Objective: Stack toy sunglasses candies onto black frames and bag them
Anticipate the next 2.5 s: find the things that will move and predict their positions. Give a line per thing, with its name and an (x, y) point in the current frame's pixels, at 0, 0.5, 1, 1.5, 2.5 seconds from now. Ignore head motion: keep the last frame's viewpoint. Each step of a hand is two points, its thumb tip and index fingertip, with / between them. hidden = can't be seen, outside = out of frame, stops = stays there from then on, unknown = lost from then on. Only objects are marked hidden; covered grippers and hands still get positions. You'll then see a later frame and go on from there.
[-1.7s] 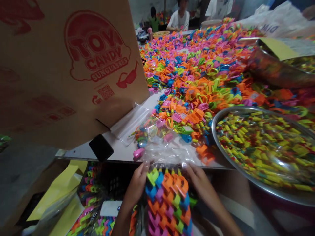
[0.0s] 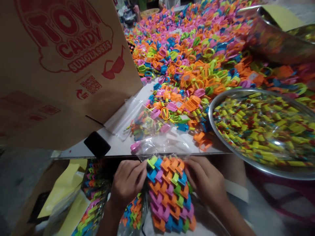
left hand: (143, 167)/(147, 162) (137, 212)/(150, 200) (143, 172)/(142, 176) (144, 192)/(148, 192) (144, 202)/(145, 200)
right hand: (187, 167)/(184, 163) (194, 196)/(187, 190) (185, 171)/(185, 174) (186, 189)/(187, 191) (189, 201)/(188, 198)

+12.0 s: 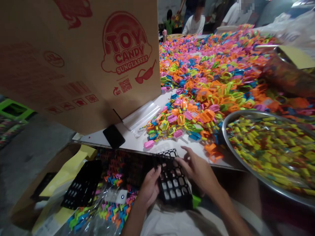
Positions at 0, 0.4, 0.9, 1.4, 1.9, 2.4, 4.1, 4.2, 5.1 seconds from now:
black plastic grid frame: (172, 180) (168, 182) (179, 177) (196, 189) (191, 160) (189, 156) (227, 218) (223, 210) (220, 225)
pink toy candy: (178, 134) (178, 133) (195, 151) (235, 195) (215, 170) (204, 157) (270, 226) (260, 218) (269, 213)
left hand: (162, 168)/(166, 166) (159, 171)/(161, 170) (171, 164)/(174, 165) (182, 189)/(190, 180) (184, 167)/(181, 168) (184, 167)/(181, 172) (192, 204)/(208, 197) (194, 206)/(210, 197) (196, 203)/(202, 196)
right hand: (178, 156)/(178, 149) (169, 142)/(170, 140) (200, 161)/(199, 160) (208, 186)/(201, 182) (199, 163)/(200, 166) (196, 157)/(198, 158) (226, 204)/(223, 198) (225, 203)/(220, 196) (226, 197)/(220, 195)

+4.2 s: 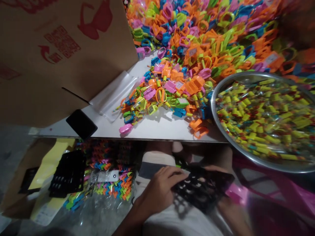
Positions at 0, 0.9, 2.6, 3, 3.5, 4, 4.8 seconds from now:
black plastic grid frame: (202, 187) (195, 218) (205, 220) (201, 217) (185, 176) (170, 136) (175, 163)
pink toy candy: (237, 193) (250, 199) (233, 191) (225, 186) (222, 176) (188, 127) (202, 175)
left hand: (174, 186)/(191, 177) (170, 198)/(177, 191) (172, 192)/(181, 188) (172, 199)/(183, 189) (172, 174)/(174, 169) (170, 144)/(170, 148) (164, 160)/(168, 154)
right hand: (204, 180)/(201, 172) (205, 183)/(200, 179) (201, 185)/(199, 173) (197, 184)/(193, 172) (194, 170)/(194, 168) (178, 129)/(183, 116) (186, 160)/(185, 153)

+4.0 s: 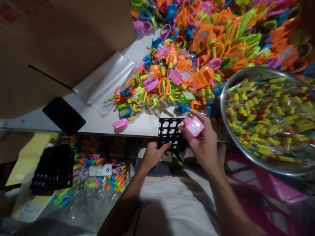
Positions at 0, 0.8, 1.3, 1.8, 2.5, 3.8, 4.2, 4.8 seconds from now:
black plastic grid frame: (171, 134) (179, 166) (173, 146) (162, 136) (163, 136) (215, 218) (218, 224) (183, 207)
pink toy candy: (194, 126) (213, 185) (191, 151) (172, 123) (170, 120) hidden hidden hidden
left hand: (170, 143)/(170, 146) (165, 161)/(170, 155) (166, 154)/(164, 154) (161, 142)/(155, 149) (161, 142)/(157, 149) (171, 201)/(184, 199) (173, 208)/(182, 215) (153, 205)/(174, 199)
right hand: (183, 128)/(189, 113) (193, 165)/(193, 158) (186, 143)/(186, 134) (171, 121)/(174, 118) (172, 120)/(173, 117) unknown

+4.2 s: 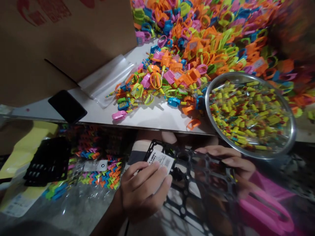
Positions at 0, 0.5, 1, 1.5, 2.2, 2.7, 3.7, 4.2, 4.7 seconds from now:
black plastic grid frame: (197, 189) (172, 188) (138, 141) (156, 139) (166, 141) (165, 144) (164, 139) (164, 143) (165, 142)
pink toy candy: hidden hidden (211, 171) (204, 158) (166, 110) (157, 117) (155, 107) (157, 111) (156, 108)
yellow-green toy candy: hidden hidden hidden hidden (169, 99) (169, 99) (167, 90) (168, 118) (156, 118)
left hand: (161, 181)/(168, 185) (145, 188)/(164, 181) (140, 148)/(137, 145) (154, 140)/(155, 137) (159, 135)/(167, 136) (159, 137)/(164, 138) (154, 130)/(159, 133) (157, 131)/(160, 132) (157, 131)/(160, 133)

